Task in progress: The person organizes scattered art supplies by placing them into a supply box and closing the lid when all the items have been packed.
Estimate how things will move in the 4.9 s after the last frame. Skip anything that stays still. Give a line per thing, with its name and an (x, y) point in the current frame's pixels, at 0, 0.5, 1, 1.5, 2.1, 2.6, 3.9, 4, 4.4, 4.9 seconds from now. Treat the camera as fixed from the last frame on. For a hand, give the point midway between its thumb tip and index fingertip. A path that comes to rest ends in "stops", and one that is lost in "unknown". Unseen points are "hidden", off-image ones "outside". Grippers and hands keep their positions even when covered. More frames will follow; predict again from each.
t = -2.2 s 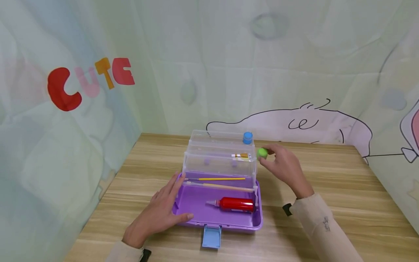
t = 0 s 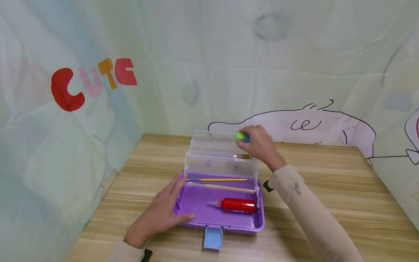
right hand: (230, 138) (231, 136) (231, 136) (231, 136) (231, 136) (233, 135) (256, 141) (255, 143) (257, 145) (252, 148)

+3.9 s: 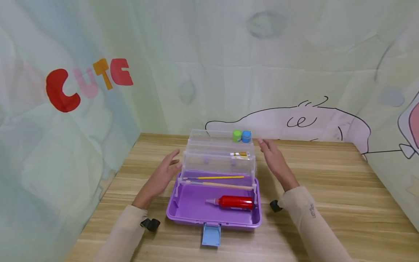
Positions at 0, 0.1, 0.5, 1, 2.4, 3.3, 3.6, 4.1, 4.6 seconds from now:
left hand: (173, 155) (172, 153) (170, 146) (175, 143) (180, 143) (178, 138) (176, 136) (175, 134) (171, 132)
right hand: (252, 139) (252, 141) (253, 143) (248, 146) (246, 145) (250, 140) (251, 138) (251, 136) (255, 135)

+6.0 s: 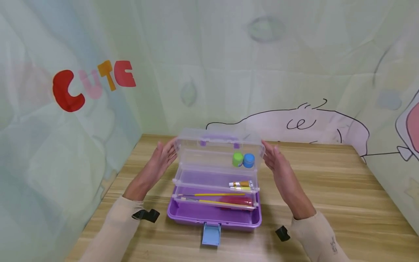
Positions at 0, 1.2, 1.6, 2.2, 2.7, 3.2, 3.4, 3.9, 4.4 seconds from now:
purple supply box with clear lid: (217, 183) (216, 188) (216, 191) (215, 193) stops
left hand: (163, 139) (161, 155) (159, 164) (164, 186) (166, 195) (168, 199) (168, 200) (169, 201) (170, 203)
right hand: (261, 144) (258, 161) (252, 172) (247, 191) (247, 198) (247, 202) stops

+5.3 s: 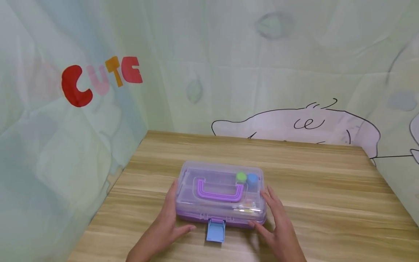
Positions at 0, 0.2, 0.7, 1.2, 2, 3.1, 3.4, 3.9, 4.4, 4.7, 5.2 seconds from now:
left hand: (179, 203) (181, 204) (187, 205) (196, 205) (202, 205) (197, 206) (193, 203) (190, 201) stops
right hand: (247, 206) (247, 206) (247, 206) (247, 206) (247, 206) (239, 208) (238, 210) (223, 207) (209, 218) (203, 222) (201, 233)

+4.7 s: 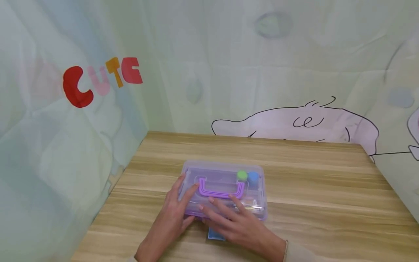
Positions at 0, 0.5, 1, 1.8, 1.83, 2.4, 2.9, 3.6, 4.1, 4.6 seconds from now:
left hand: (190, 199) (190, 199) (190, 199) (190, 200) (190, 200) (189, 200) (191, 201) (203, 205) stops
right hand: (204, 220) (202, 231) (203, 220) (209, 213) (208, 214) (209, 220) (210, 219) (221, 207) stops

